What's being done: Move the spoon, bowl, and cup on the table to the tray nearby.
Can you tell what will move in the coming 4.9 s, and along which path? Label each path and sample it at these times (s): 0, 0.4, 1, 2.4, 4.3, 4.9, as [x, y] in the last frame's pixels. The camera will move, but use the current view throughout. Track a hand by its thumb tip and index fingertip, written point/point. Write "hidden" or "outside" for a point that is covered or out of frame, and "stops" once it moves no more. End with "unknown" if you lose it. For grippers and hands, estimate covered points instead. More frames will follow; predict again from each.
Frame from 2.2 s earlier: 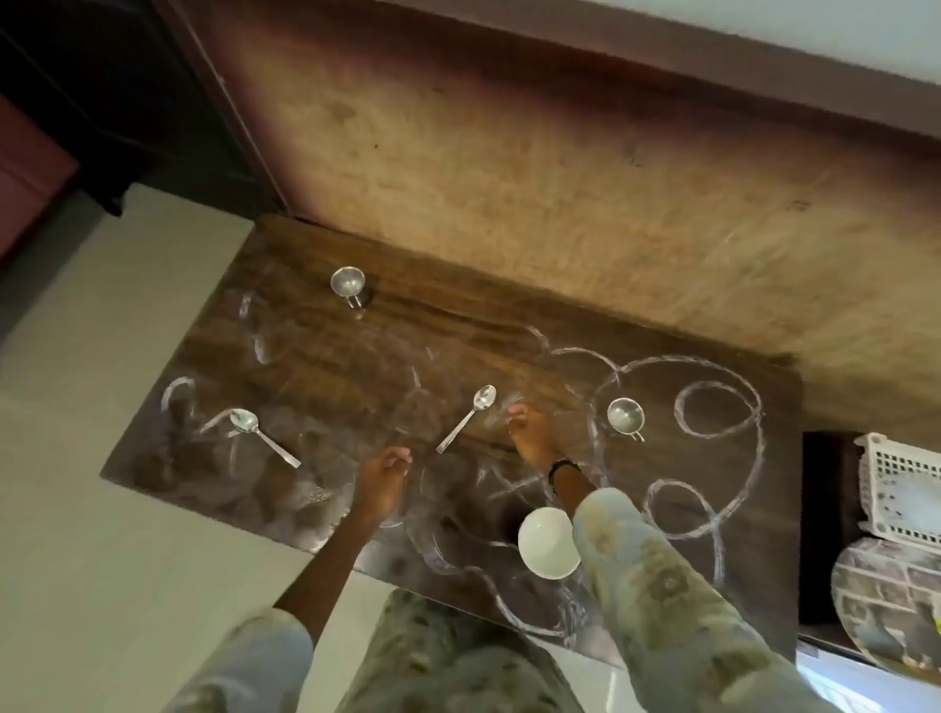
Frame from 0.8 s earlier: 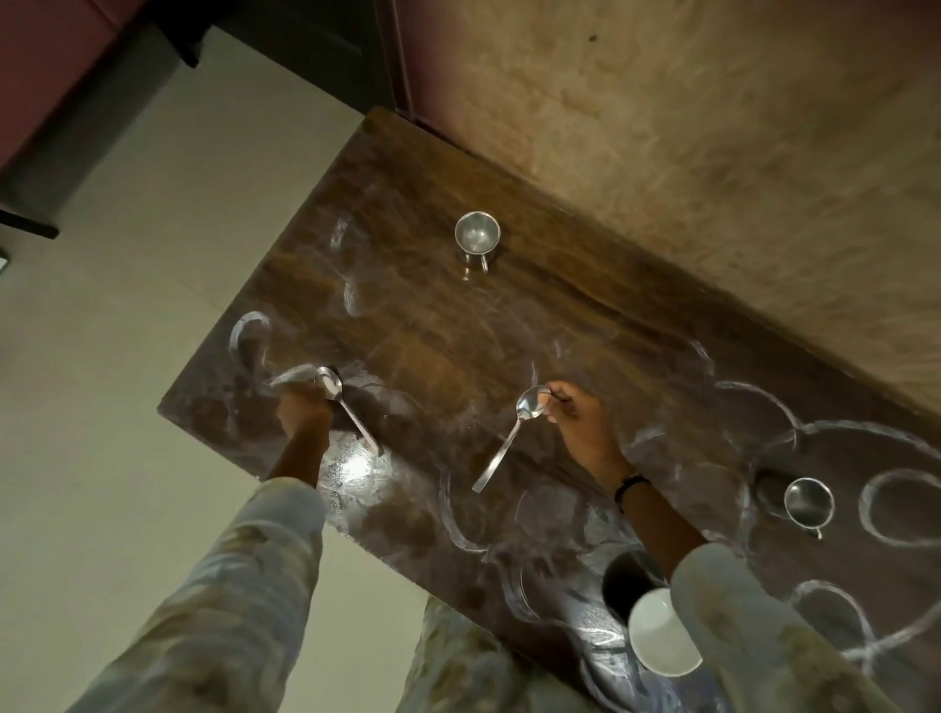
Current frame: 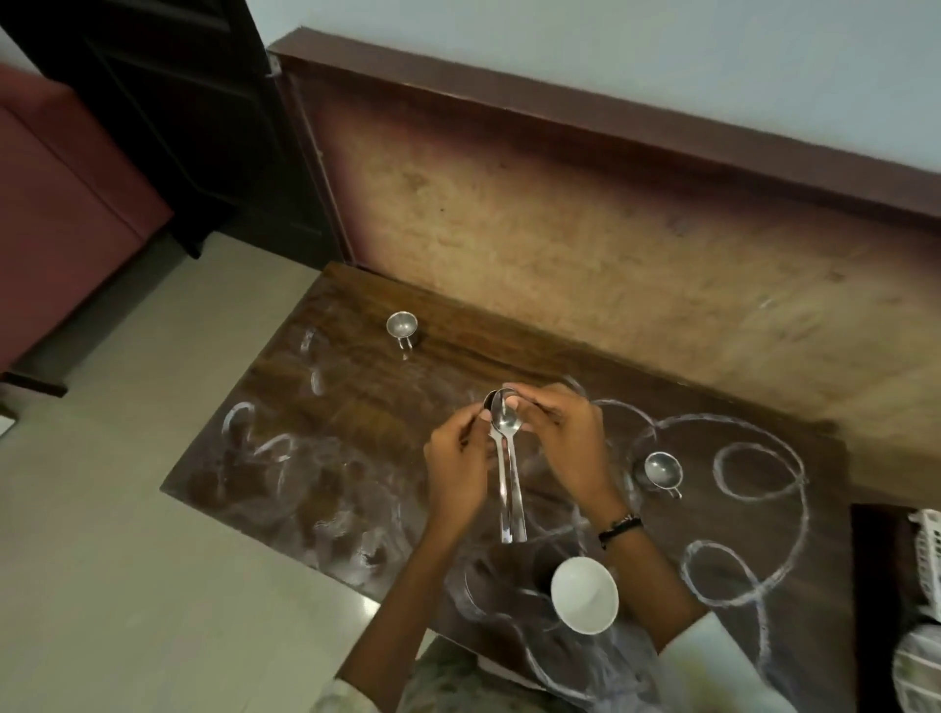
steel spoon: [513, 465] [673, 589] [785, 564] outside outside outside
steel spoon: [501, 465] [664, 582] [775, 558] outside outside outside
white bowl: [585, 595] [585, 595] [585, 595] [585, 595] [580, 593] [680, 612]
left hand: [485, 411]/[503, 402] [648, 521]/[656, 505] [750, 525]/[786, 559] [915, 707]/[885, 683] [556, 604]/[550, 599] [666, 622]/[648, 598]
right hand: [513, 399]/[507, 382] [666, 508]/[658, 480] [787, 596]/[811, 648] outside [604, 603]/[603, 603] [716, 631]/[706, 615]

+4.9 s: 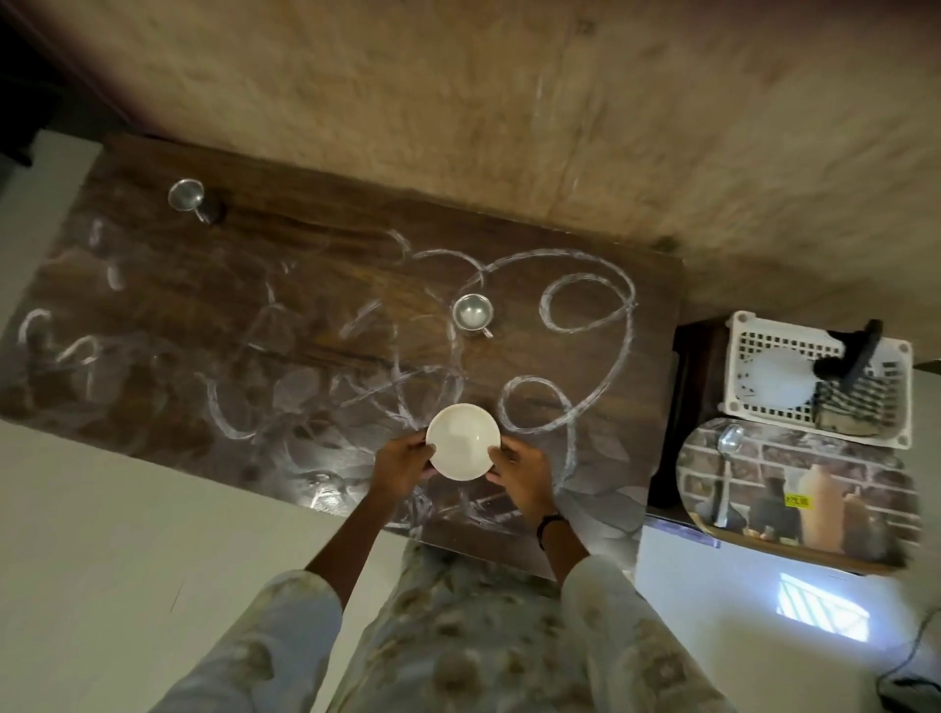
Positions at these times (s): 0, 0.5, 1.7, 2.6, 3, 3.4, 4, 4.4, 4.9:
white bowl: [463, 441] [701, 490] [797, 473] stops
small steel cup: [472, 313] [472, 313] [472, 313] [471, 312] [429, 295] [325, 249] [322, 253] [358, 281] [527, 377]
small steel cup: [187, 196] [187, 196] [187, 196] [187, 196] [187, 196] [187, 196] [197, 222] [300, 321] [459, 386]
left hand: [433, 451]/[428, 433] [683, 503]/[669, 479] [734, 486]/[728, 474] [376, 343]/[380, 334] [265, 299]/[268, 289] [208, 226]/[203, 217] [201, 221]/[201, 227] [268, 307]/[282, 309] [465, 394]/[470, 404]
right hand: [490, 452]/[491, 440] [737, 516]/[726, 505] [862, 514]/[860, 508] [482, 337]/[484, 332] [426, 319]/[426, 326] [327, 274]/[326, 271] [322, 277]/[319, 276] [353, 308]/[354, 306] [524, 410]/[525, 406]

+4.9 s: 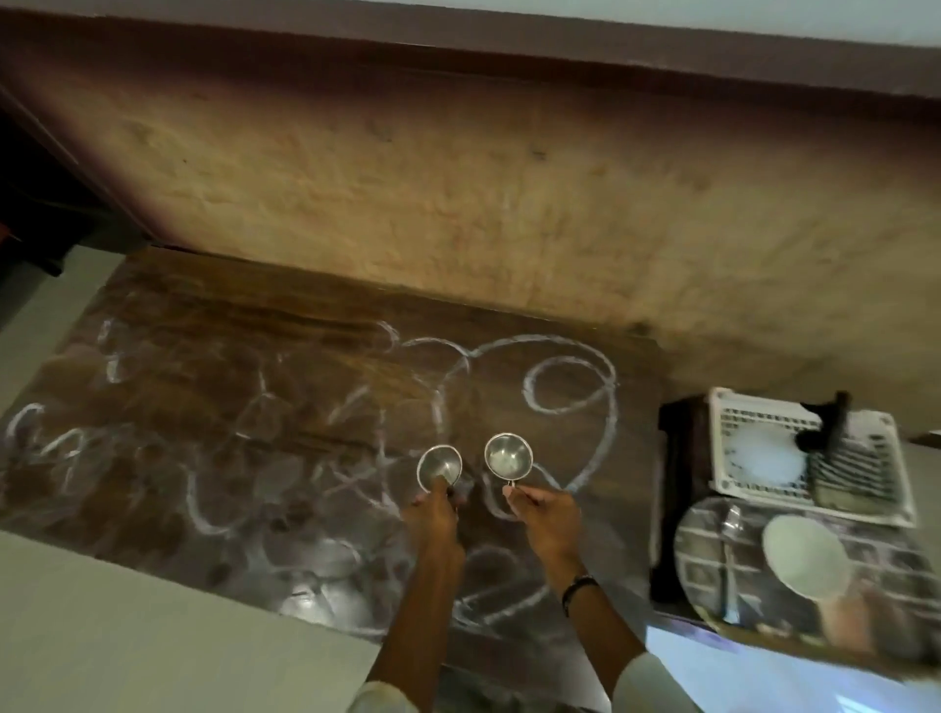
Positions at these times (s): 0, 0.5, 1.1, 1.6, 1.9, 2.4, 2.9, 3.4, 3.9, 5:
small steel cup: [507, 457] [844, 608] outside [921, 570] [916, 565] [888, 562] stops
small steel cup: [440, 469] [736, 599] [900, 640] [890, 622] [896, 621] [887, 618] [896, 621] stops
white spray bottle with black nozzle: [779, 450] [779, 450] [779, 450] [779, 450] [779, 450] [779, 450] [779, 450] [779, 450] [776, 452] [554, 681]
folded checkered cloth: [851, 478] [851, 478] [851, 478] [851, 478] [851, 478] [851, 478] [851, 478] [851, 478] [818, 474] [654, 631]
left hand: [445, 477]/[451, 488] [739, 616]/[716, 618] [889, 653]/[858, 639] [880, 627]/[847, 615] [893, 631]/[853, 615] [901, 644]/[849, 622] [916, 641]/[863, 623] [818, 514]/[778, 473] [811, 446]/[786, 401] [594, 661]/[586, 603]
right hand: [504, 492]/[506, 488] [816, 642]/[816, 667] outside [929, 607]/[916, 604] [929, 602]/[916, 598] [936, 579]/[909, 570] [940, 575]/[910, 562] [871, 468]/[860, 436] [841, 471]/[830, 450] [653, 631]/[638, 607]

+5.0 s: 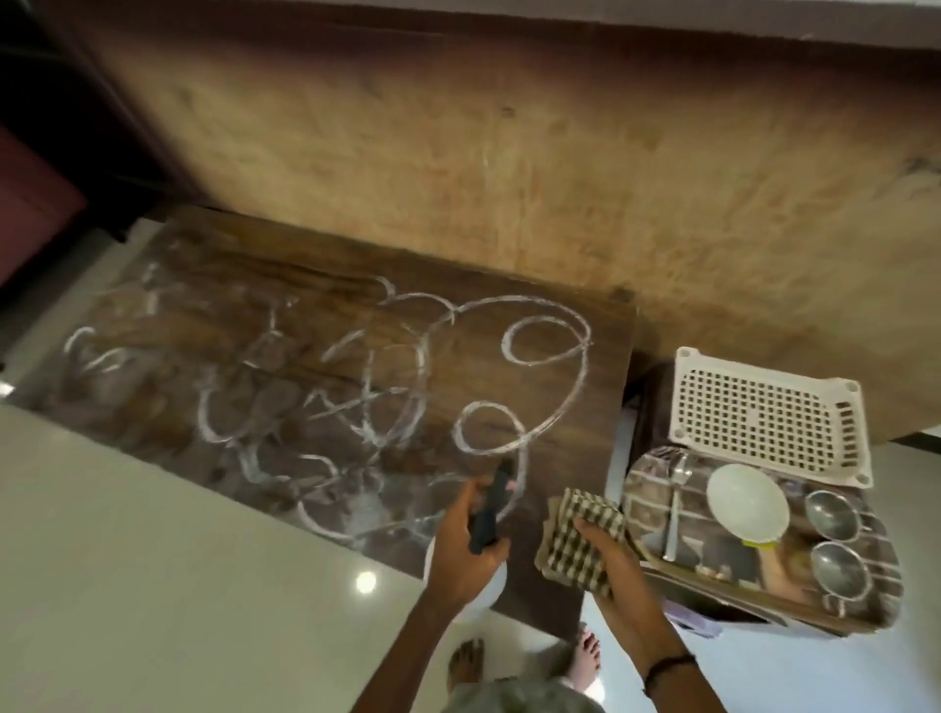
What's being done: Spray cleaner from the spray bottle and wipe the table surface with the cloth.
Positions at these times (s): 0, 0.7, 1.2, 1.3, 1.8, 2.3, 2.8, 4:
white spray bottle with black nozzle: [473, 556] outside outside outside outside [443, 684] [431, 659] [472, 615]
folded checkered cloth: [581, 540] [589, 649] [626, 689] [626, 687] [616, 645] [546, 587] [549, 583] [565, 568]
left hand: [507, 536]/[506, 486] [497, 686]/[496, 654] [532, 672]/[521, 686] [545, 677]/[530, 688] [526, 652]/[501, 669] [501, 624]/[485, 627] [485, 597]/[472, 601] [545, 569]/[529, 574]
right hand: [573, 530]/[567, 515] [580, 656]/[585, 624] [624, 690]/[631, 662] [623, 688]/[631, 661] [609, 646]/[623, 615] [525, 606]/[548, 563] [542, 604]/[552, 564] [545, 586]/[560, 551]

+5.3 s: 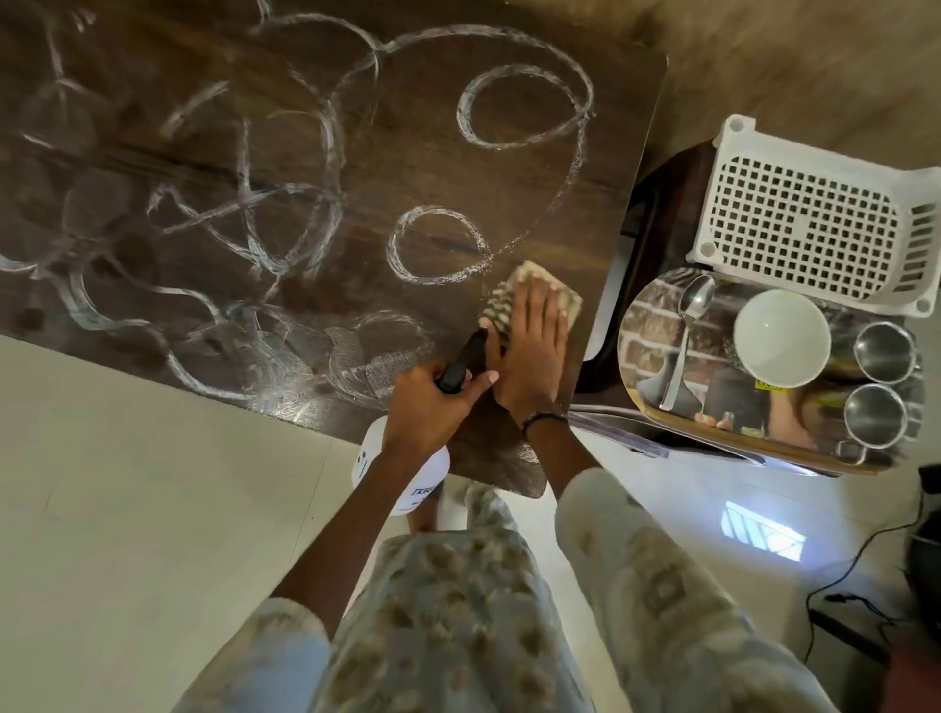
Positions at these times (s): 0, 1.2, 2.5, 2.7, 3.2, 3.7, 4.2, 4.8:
white spray bottle with black nozzle: [409, 448] [441, 364] [398, 280] [393, 271] [425, 254] [481, 226] [450, 206] [448, 171]
folded checkered cloth: [531, 306] [526, 285] [525, 239] [576, 253] [546, 245] [596, 220] [610, 121] [610, 95]
left hand: [492, 372]/[469, 380] [528, 296]/[500, 308] [496, 222]/[472, 236] [493, 211]/[467, 229] [522, 195]/[496, 209] [591, 184]/[560, 190] [542, 145]/[514, 160] [539, 106]/[512, 123]
right hand: [494, 323]/[526, 285] [496, 325]/[503, 285] [489, 267]/[511, 228] [539, 268]/[572, 236] [514, 271]/[538, 231] [555, 235]/[588, 210] [569, 126]/[607, 105] [570, 106]/[604, 78]

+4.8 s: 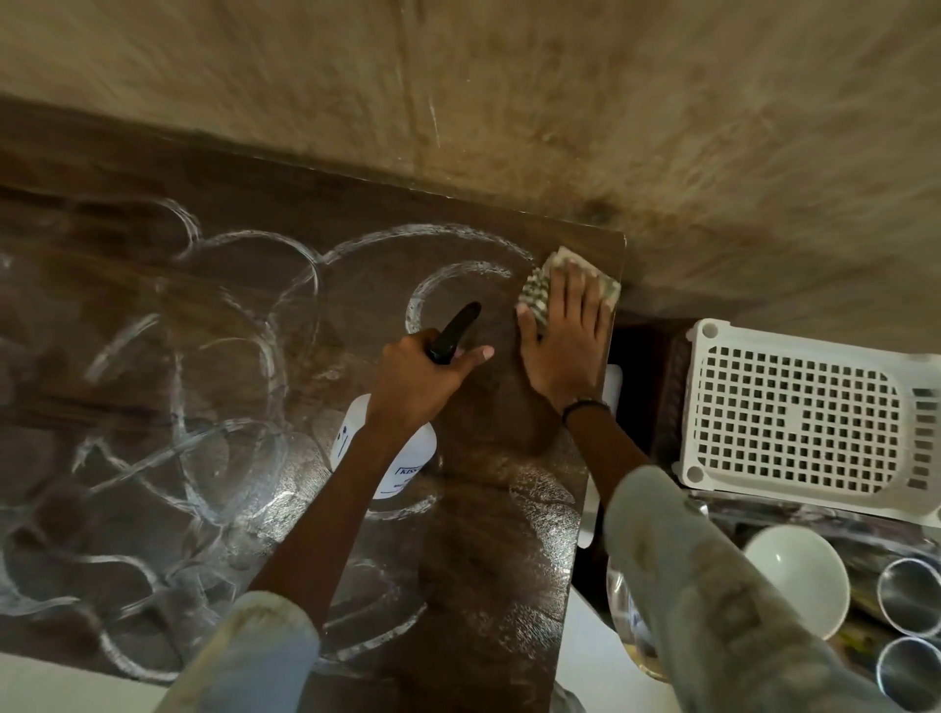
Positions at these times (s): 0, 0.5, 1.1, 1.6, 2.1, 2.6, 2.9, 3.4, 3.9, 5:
white spray bottle with black nozzle: [393, 431] [445, 380] [396, 381] [346, 380] [314, 370] [287, 372] [272, 379] [242, 387] [246, 433] [249, 501]
folded checkered cloth: [568, 291] [581, 334] [590, 251] [557, 279] [498, 298] [497, 246] [392, 227] [389, 205] [487, 259] [419, 369]
left hand: [487, 347]/[460, 359] [558, 312]/[521, 328] [495, 302]/[463, 309] [444, 296]/[414, 307] [415, 290]/[382, 304] [376, 281]/[349, 298] [355, 282]/[332, 295] [331, 290]/[312, 299] [354, 351]/[332, 361] [355, 412]/[333, 424]
right hand: [525, 307]/[559, 269] [543, 357]/[574, 314] [547, 260]/[587, 225] [525, 303]/[548, 261] [468, 330]/[483, 278] [460, 267]/[486, 227] [363, 260]/[374, 214] [353, 231]/[376, 188] [455, 285]/[477, 241] [401, 409]/[406, 357]

